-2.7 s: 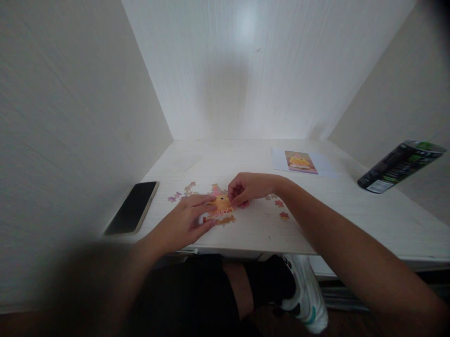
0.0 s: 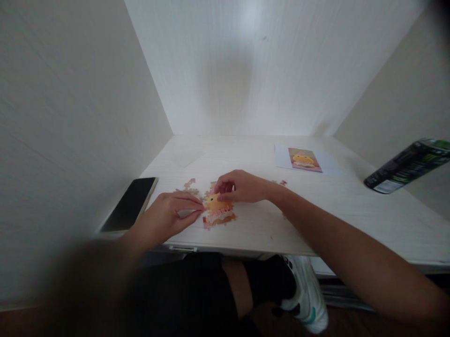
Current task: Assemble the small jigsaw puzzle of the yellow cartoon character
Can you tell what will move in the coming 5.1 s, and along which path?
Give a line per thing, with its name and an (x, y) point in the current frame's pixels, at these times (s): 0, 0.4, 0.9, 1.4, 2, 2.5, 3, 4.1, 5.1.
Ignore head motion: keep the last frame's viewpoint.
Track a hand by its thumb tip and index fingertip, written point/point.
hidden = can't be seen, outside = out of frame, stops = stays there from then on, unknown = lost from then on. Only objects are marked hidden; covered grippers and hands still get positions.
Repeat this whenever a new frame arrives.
reddish-orange jigsaw piece: (287, 213) (287, 213) (287, 213) (287, 213) (287, 213) (287, 213) (280, 211) (259, 213) (258, 214)
left hand: (201, 213)/(207, 213) (202, 217)/(209, 219) (206, 220)/(210, 221) (205, 230)/(212, 220) (197, 217)/(206, 211) (215, 218)/(219, 203) (213, 219)/(221, 207) (205, 219)/(213, 211) (205, 220)/(211, 215)
right hand: (218, 201)/(216, 197) (222, 212)/(218, 205) (222, 211)/(217, 205) (223, 210)/(217, 205) (257, 158)/(258, 158) (278, 200)/(276, 192) (286, 216)/(280, 214) (264, 222)/(257, 216) (260, 224)/(253, 214)

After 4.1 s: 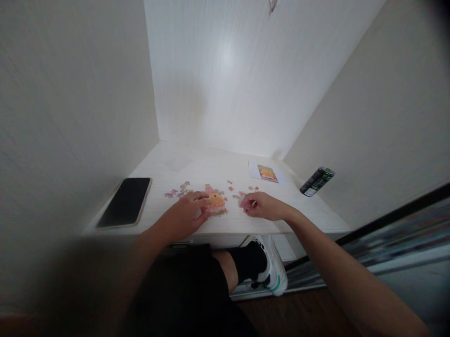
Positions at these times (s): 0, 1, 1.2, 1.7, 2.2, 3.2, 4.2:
reddish-orange jigsaw piece: (245, 208) (245, 208) (243, 206) (226, 194) (224, 196) (227, 200) hidden
left hand: (210, 211)/(213, 206) (210, 211)/(212, 209) (211, 211)/(212, 208) (218, 219)/(221, 212) stops
right hand: (249, 213)/(244, 210) (247, 215)/(241, 208) (245, 210)/(241, 204) (224, 195)/(224, 192) (224, 197)/(222, 196) (228, 203)/(228, 203) (234, 211)/(229, 200)

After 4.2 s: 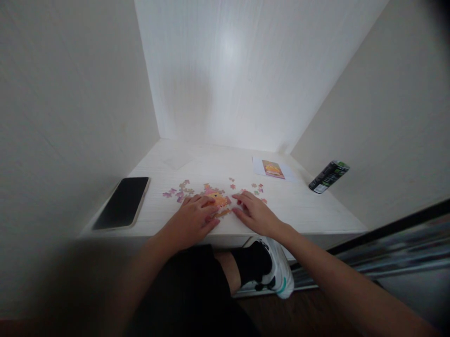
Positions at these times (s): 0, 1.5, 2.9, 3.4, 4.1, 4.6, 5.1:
partly assembled yellow character puzzle: (218, 200) (222, 208) (219, 209) (219, 209) (223, 206) (230, 197) (230, 197)
reddish-orange jigsaw piece: hidden (227, 200) (200, 193) (208, 196) (208, 206) hidden hidden
left hand: (217, 220)/(221, 213) (226, 216)/(226, 203) (204, 198)/(202, 194) (207, 201)/(207, 197) (208, 210)/(212, 211) (211, 213)/(212, 206) (220, 220)/(229, 204)
right hand: (234, 211)/(229, 199) (229, 202)/(229, 193) (201, 196)/(204, 185) (205, 193)/(208, 184) (217, 211)/(210, 204) (218, 190)/(215, 188) (251, 185)/(248, 184)

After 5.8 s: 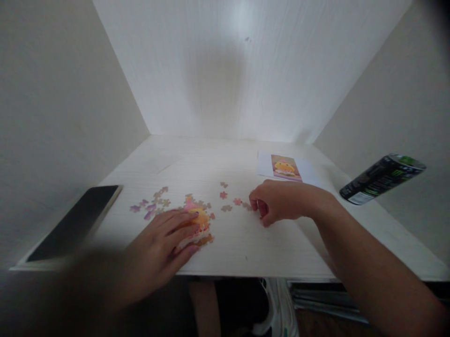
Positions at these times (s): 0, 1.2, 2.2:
pinkish-orange jigsaw piece: (262, 219) (214, 207) (212, 210)
left hand: (197, 246)/(205, 229) (202, 253)/(212, 240) (201, 255)/(210, 242)
right hand: (268, 222)/(260, 214) (220, 208)/(211, 208) (221, 214)/(212, 214)

